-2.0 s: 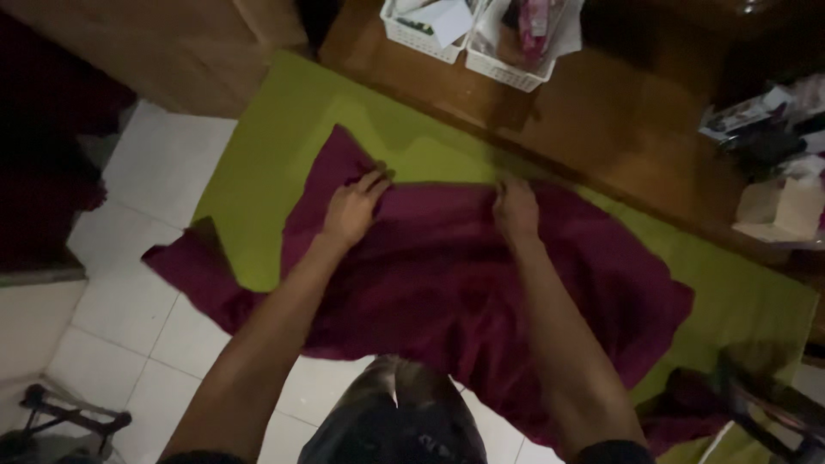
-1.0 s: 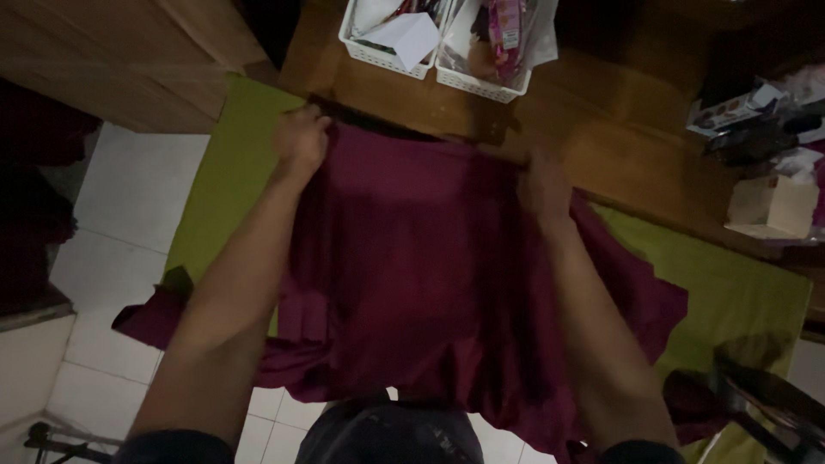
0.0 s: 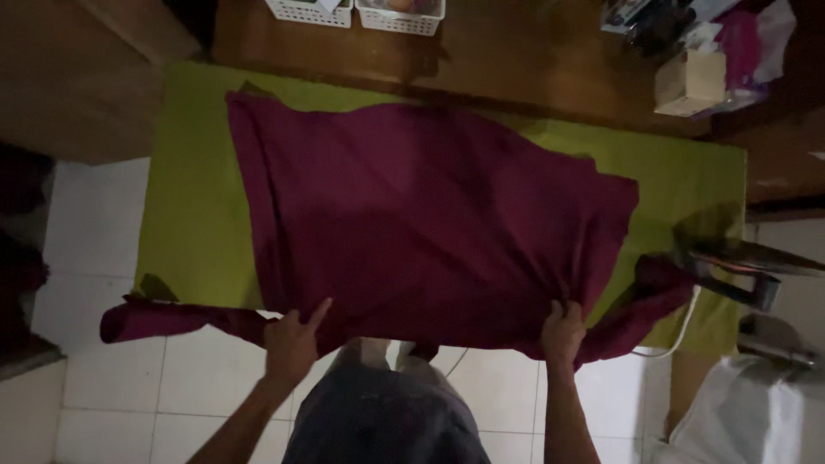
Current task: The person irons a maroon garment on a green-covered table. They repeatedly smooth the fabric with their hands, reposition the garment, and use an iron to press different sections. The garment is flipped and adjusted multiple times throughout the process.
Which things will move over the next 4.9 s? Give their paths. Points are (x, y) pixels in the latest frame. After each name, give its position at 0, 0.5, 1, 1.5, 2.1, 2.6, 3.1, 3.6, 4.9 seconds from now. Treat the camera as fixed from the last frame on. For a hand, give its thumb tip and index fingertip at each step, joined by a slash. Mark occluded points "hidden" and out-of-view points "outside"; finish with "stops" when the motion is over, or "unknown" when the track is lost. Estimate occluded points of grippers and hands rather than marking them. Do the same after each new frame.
maroon garment: (423, 232) (421, 262) (436, 242) (444, 234) (429, 376) outside outside outside (433, 216)
left hand: (308, 332)/(329, 296) (302, 353)/(294, 322) (309, 177)/(316, 126) (326, 147)/(326, 135) (114, 366)/(86, 380) outside outside (5, 409)/outside (307, 111)/(299, 113)
right hand: (555, 303)/(564, 303) (554, 335)/(567, 331) (567, 201)/(579, 174) (589, 183)/(597, 179) (735, 379)/(756, 366) outside outside (751, 431)/(767, 440) (570, 146)/(580, 143)

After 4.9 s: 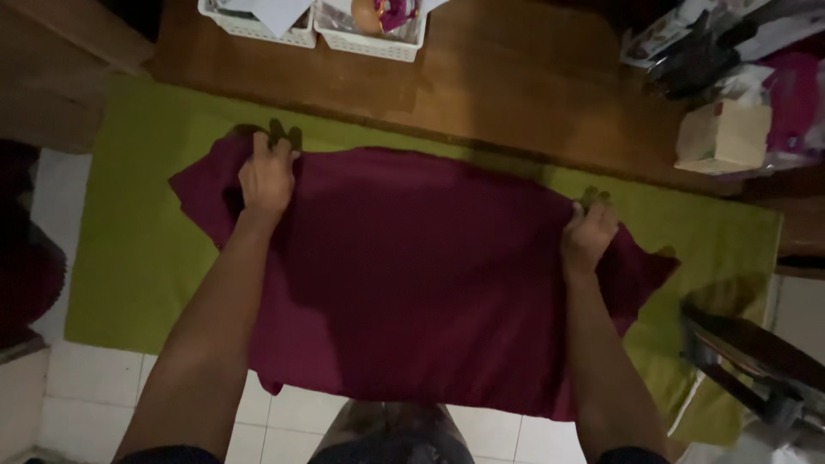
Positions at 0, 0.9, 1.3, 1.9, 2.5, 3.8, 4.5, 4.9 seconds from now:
maroon garment: (423, 273) (427, 275) (430, 274) (433, 279) (403, 290) (400, 304) (403, 296) (404, 293)
left hand: (293, 152)/(284, 152) (359, 214)/(344, 177) (421, 215)/(413, 174) (417, 207)/(410, 167) (291, 336)/(271, 305) (200, 356)/(201, 347) (240, 367)/(246, 371) (219, 378)/(223, 376)
right hand: (578, 201)/(590, 199) (542, 231)/(572, 211) (480, 213)/(508, 188) (560, 225)/(593, 207) (514, 362)/(542, 342) (524, 364)/(556, 347) stops

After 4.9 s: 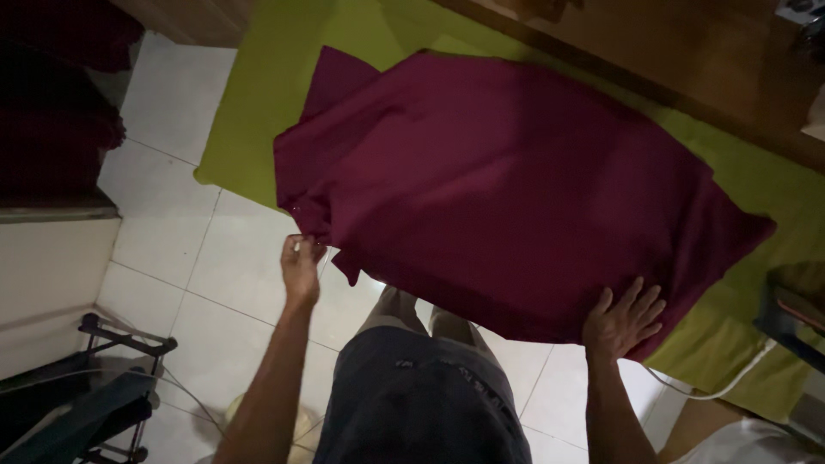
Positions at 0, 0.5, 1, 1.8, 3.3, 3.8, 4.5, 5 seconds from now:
maroon garment: (503, 196) (503, 192) (501, 190) (515, 182) (535, 159) (535, 154) (551, 145) (538, 179)
left hand: (310, 237)/(312, 237) (276, 248)/(274, 248) (412, 228)/(400, 200) (394, 106)/(371, 73) (450, 33)/(449, 22) (536, 125)/(545, 101) (549, 75)/(549, 32) (550, 263)/(558, 219)
right hand: (607, 288)/(641, 281) (609, 284)/(643, 276) (522, 256)/(552, 237) (606, 221)/(642, 207) (706, 145)/(712, 135) (599, 136)/(619, 117) (684, 126)/(720, 106) (789, 315)/outside

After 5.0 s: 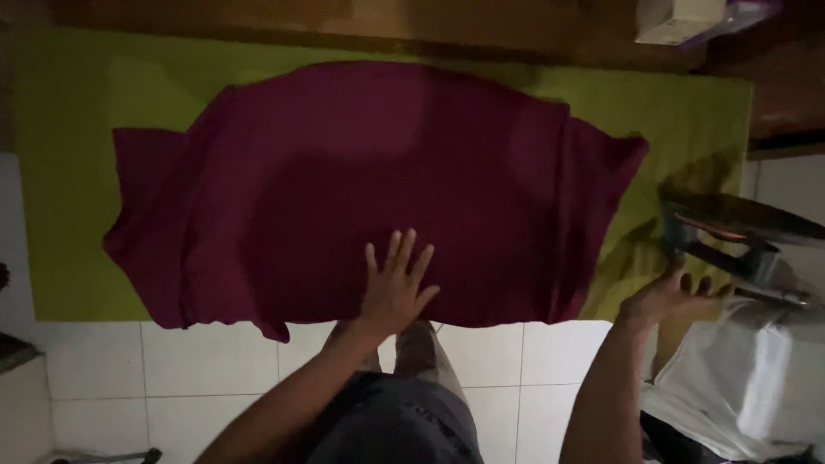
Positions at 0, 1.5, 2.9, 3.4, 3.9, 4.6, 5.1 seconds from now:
clothes iron: (735, 238) (488, 259) (509, 266) (525, 183) (523, 209) (514, 277) (502, 265)
left hand: (437, 288)/(428, 243) (419, 295)/(404, 262) (477, 252)/(472, 215) (475, 248)/(470, 215) (474, 247)/(469, 212) (470, 246)/(466, 215) (466, 245)/(458, 213)
right hand: (684, 258)/(728, 276) (494, 274)/(516, 261) (528, 253)/(551, 257) (549, 155)/(567, 164) (548, 183)/(568, 191) (520, 278)/(550, 268) (509, 261)/(535, 259)

